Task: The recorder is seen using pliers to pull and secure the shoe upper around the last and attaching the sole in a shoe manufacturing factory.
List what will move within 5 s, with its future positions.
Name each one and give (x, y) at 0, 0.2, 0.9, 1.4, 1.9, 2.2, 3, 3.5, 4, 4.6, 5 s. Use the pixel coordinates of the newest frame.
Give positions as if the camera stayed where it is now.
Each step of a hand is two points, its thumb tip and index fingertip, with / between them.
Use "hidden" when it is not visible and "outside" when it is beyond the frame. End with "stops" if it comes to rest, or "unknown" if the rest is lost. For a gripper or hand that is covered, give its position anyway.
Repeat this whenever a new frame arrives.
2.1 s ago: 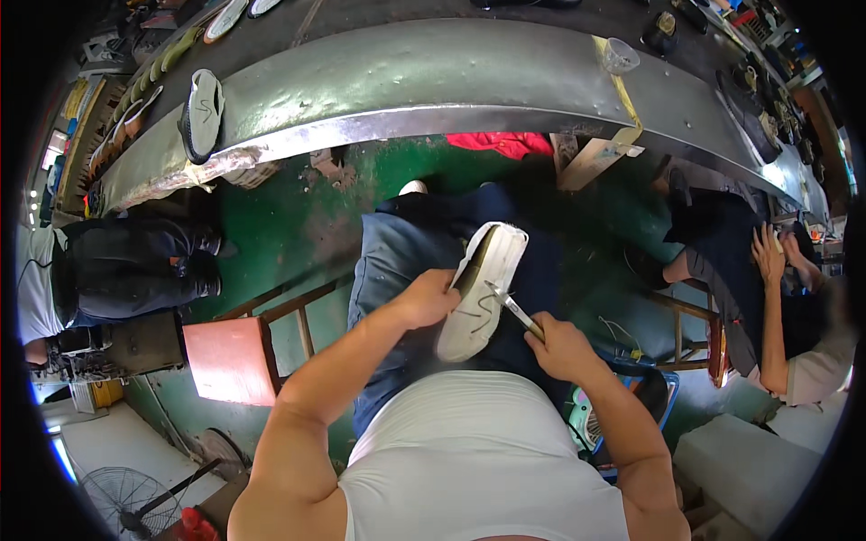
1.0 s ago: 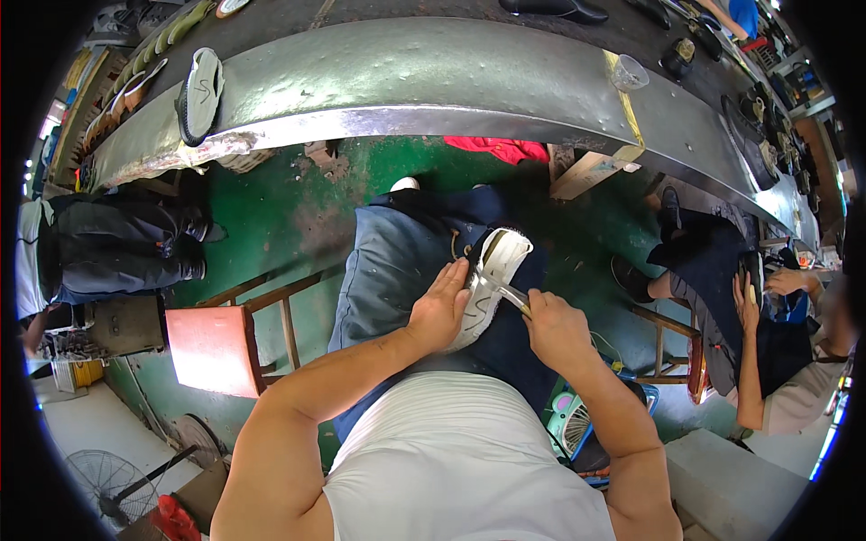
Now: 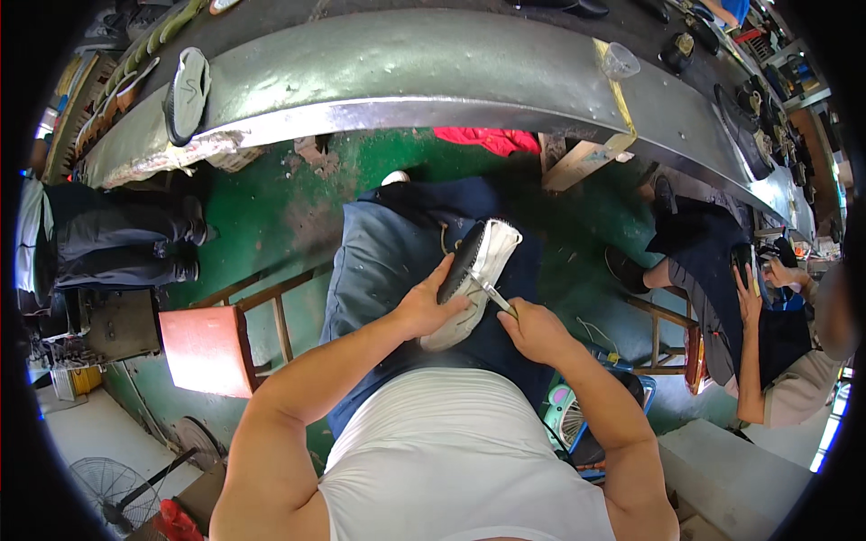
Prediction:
metal lasting pliers: (495, 296) (524, 291) (518, 264) (515, 260) (520, 260) (523, 259) (517, 285) (479, 303) (484, 298) (474, 274) (484, 287)
black laced shoe, white bottom marked S: (471, 284) (449, 275) outside outside stops
black laced shoe, white bottom marked 2: hidden outside outside outside outside (359, 14) (318, 102) (422, 286) (438, 294) (438, 290) (444, 291)
black laced shoe, white bottom marked 2: hidden hidden outside outside outside outside (255, 77) stops
left hand: (465, 300)/(447, 257) (443, 287)/(439, 250) outside outside outside (321, 23)/(289, 40) (368, 39)/(357, 32) (427, 262)/(414, 207) (428, 262)/(430, 219) (433, 247)/(441, 216) (446, 247)/(452, 218)
right hand: (502, 313)/(511, 313) (524, 311)/(516, 318) (524, 278)/(510, 291) (525, 239)/(507, 257) (539, 221)/(523, 244) (531, 262)/(513, 278) (512, 305)/(506, 306) (478, 345)/(474, 326) (485, 332)/(476, 328) (474, 295)/(479, 280) (499, 325)/(504, 313)

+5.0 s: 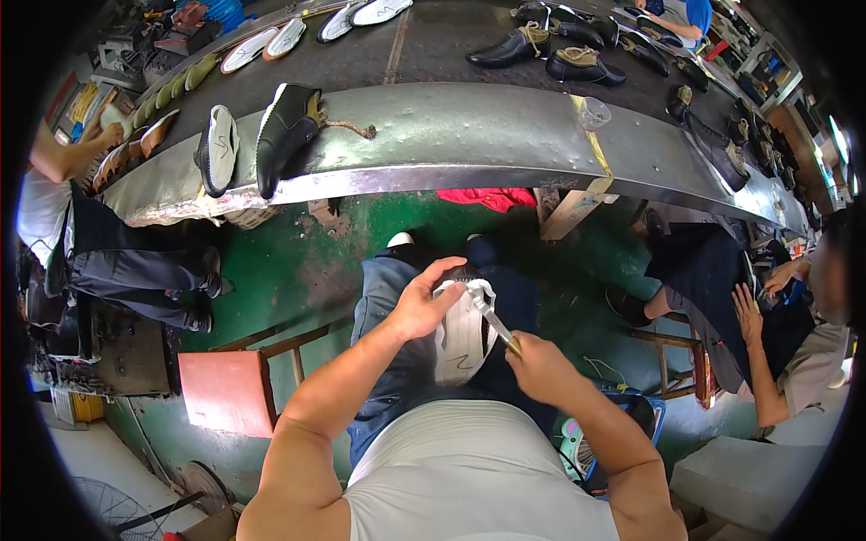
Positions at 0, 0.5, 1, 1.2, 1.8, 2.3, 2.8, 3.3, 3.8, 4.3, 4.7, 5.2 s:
metal lasting pliers: (497, 323) (525, 291) (522, 307) (510, 350) (507, 334) (522, 300) (537, 328) (539, 333) (506, 341) (495, 332) (487, 317) (503, 309)
black laced shoe, white bottom marked 2: (461, 329) (469, 325) (477, 322) (481, 322) (479, 319) (478, 317) (475, 314) (467, 332) (480, 328) (472, 319) stops
left hand: (462, 289)/(466, 263) (461, 297)/(453, 271) (455, 354)/(461, 308) (458, 365)/(446, 314) (448, 317)/(448, 308) (475, 328)/(487, 301) (449, 362)/(447, 305) (488, 320)/(478, 296) (456, 327)/(456, 327) (464, 322)/(452, 296) (464, 320)/(448, 290) (465, 321)/(468, 289)
right hand: (512, 356)/(516, 346) (500, 332)/(520, 321) (512, 345)/(522, 335) (525, 370)/(522, 343) (518, 351)/(518, 326) (524, 319)/(530, 309) (534, 349)/(530, 352) (537, 364)/(535, 356) (527, 365)/(525, 351) (505, 353)/(504, 341) (484, 343)/(484, 344) (511, 334)/(513, 341)

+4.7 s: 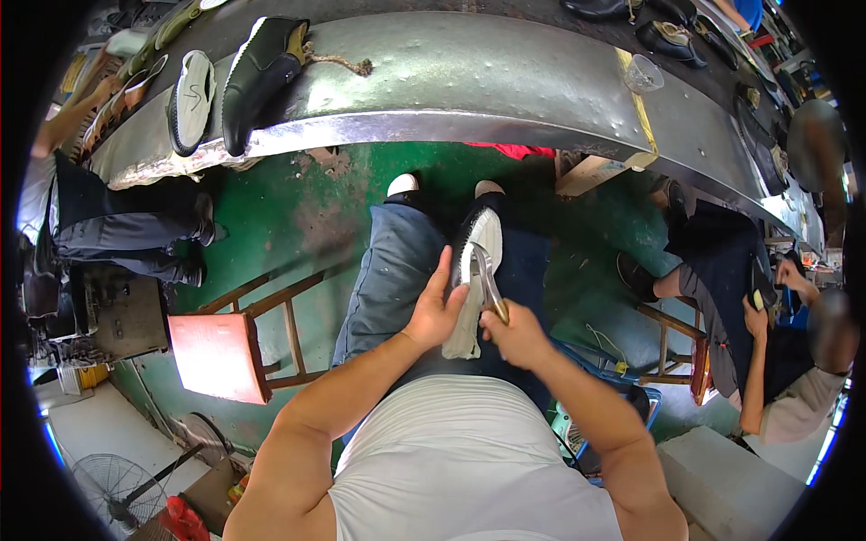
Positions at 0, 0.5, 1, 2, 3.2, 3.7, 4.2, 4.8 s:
metal lasting pliers: (490, 285) (508, 281) (502, 263) (524, 321) (512, 300) (522, 300) (529, 306) (488, 299)
black laced shoe, white bottom marked 2: (472, 281) (473, 285) (471, 289) (456, 285) outside stops
black laced shoe, white bottom marked 2: (262, 78) (262, 78) (262, 78) (262, 78) (259, 74) (359, 223) (468, 292) (427, 308)
left hand: (464, 289)/(448, 251) (464, 290)/(470, 254) (467, 297)/(469, 257) (431, 322)/(428, 274) (249, 109)/(232, 98) (357, 287)/(349, 227) (505, 250)/(485, 228) (426, 287)/(426, 238)
right hand: (484, 316)/(484, 316) (515, 312)/(516, 317) (510, 281)/(516, 300) (526, 339)/(519, 349) (525, 305)/(505, 325) (534, 308)/(512, 324) (527, 325)/(514, 329) (471, 354)/(458, 341)

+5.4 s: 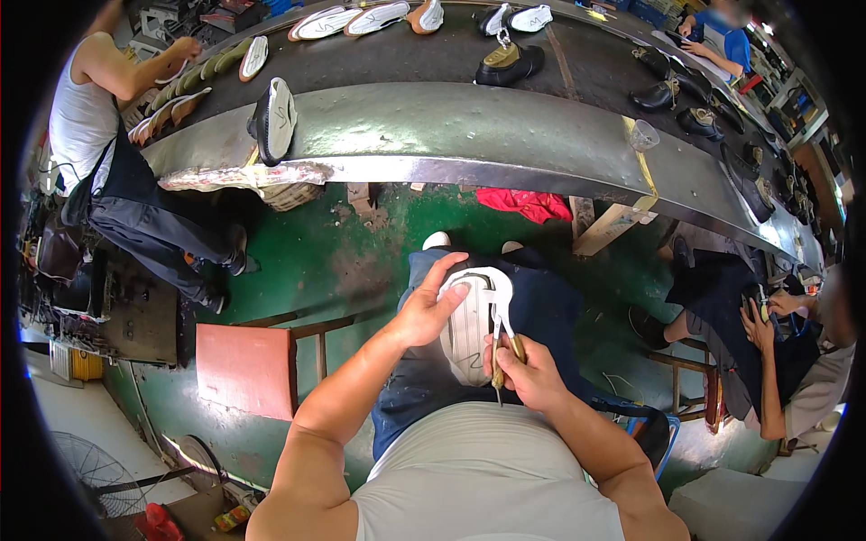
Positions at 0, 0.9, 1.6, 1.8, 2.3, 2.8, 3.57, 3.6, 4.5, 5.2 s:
metal lasting pliers: (503, 325) (498, 312) (503, 273) (491, 289) (554, 332) (539, 345) (532, 309) (531, 307) (532, 277) (534, 324)
black laced shoe, white bottom marked 2: (471, 326) (471, 325) (464, 315) (468, 320) (521, 325) (522, 324) (514, 317) (515, 317) (507, 315) (515, 317)
left hand: (463, 290)/(463, 259) (464, 280)/(464, 257) (450, 297)/(442, 291) (445, 320)/(447, 317) (501, 346)/(523, 300) (499, 359)/(501, 312) (489, 304)/(489, 299) (493, 305)/(493, 296) (502, 317)/(508, 288) (504, 356)/(490, 305)
right hand: (500, 351)/(487, 350) (516, 342)/(522, 329) (485, 312)/(507, 296) (479, 325)/(500, 307) (533, 350)/(541, 333) (556, 369)/(554, 336) (548, 335)/(550, 311) (550, 325)/(552, 299) (539, 293)/(547, 296) (541, 345)/(547, 351)

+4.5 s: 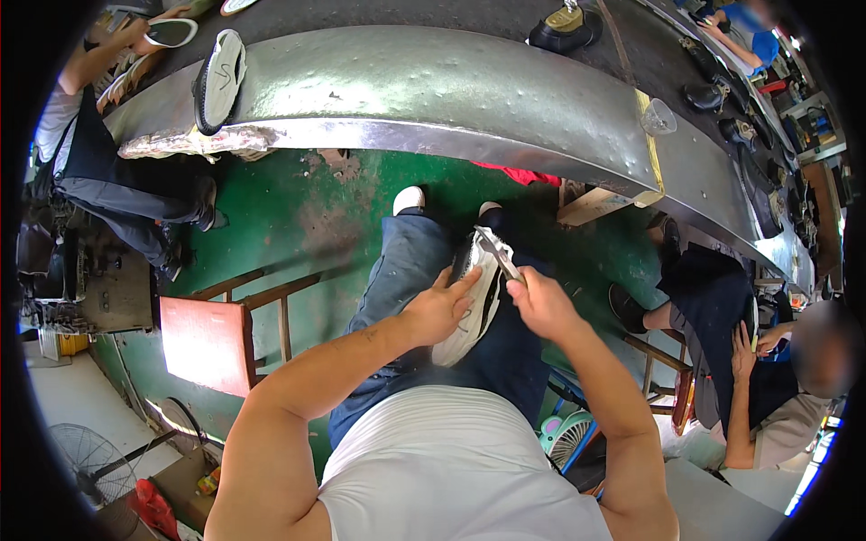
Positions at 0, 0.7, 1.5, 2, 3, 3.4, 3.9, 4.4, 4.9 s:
metal lasting pliers: (503, 262) (501, 312) (516, 332) (493, 318) (519, 293) (501, 352) (497, 358) (502, 362) (512, 368)
black laced shoe, white bottom marked 2: (472, 298) (481, 301) (475, 311) (468, 315) (475, 313) (475, 315) (475, 314) (484, 315) (483, 319)
left hand: (466, 302)/(476, 269) (464, 346)/(454, 287) (464, 271)/(473, 273) (462, 282)/(457, 274) (494, 302)/(474, 280) (500, 296)/(465, 270) (490, 294)/(472, 274) (481, 325)/(463, 282) (472, 346)/(457, 296)
right hand: (509, 283)/(519, 284) (506, 338)/(513, 342) (526, 363)/(526, 339) (498, 344)/(506, 345) (527, 318)/(534, 331) (514, 376)/(519, 349) (508, 381)/(519, 365) (515, 385)/(522, 384) (523, 379)/(524, 397)

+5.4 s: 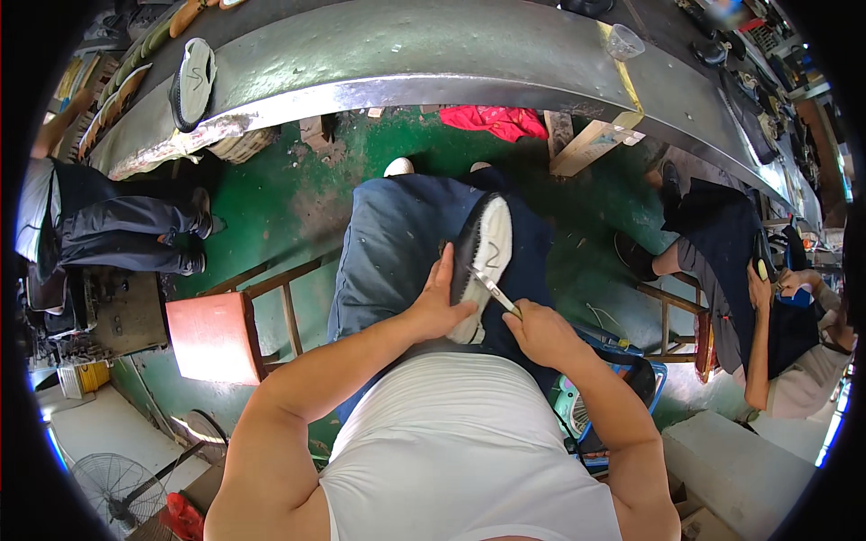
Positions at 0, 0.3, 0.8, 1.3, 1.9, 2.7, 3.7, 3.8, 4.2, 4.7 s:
metal lasting pliers: (498, 295) (530, 291) (518, 276) (526, 275) (524, 269) (555, 228) (468, 263) (471, 266) (486, 240) (506, 259)
black laced shoe, white bottom marked 2: (480, 268) (448, 259) outside outside stops
black shoe, white bottom marked S: (192, 84) (192, 84) (192, 84) (192, 84) (376, 220) (474, 261) (434, 275) (436, 274) (452, 274) (465, 261)
left hand: (472, 305)/(444, 243) (437, 280)/(430, 243) outside outside (344, 255)/(336, 205) (508, 229)/(501, 195) (429, 239)/(435, 202) (432, 230)/(436, 197) (457, 236)/(464, 194) (447, 246)/(460, 216)
right hand: (510, 310)/(519, 310) (535, 305)/(528, 323) (530, 287)/(515, 304) (541, 280)/(524, 303) (525, 286)/(517, 299) (540, 249)/(538, 245) (482, 295)/(488, 279) (489, 300)/(498, 290) (491, 280)/(500, 267) (483, 282)/(498, 270)

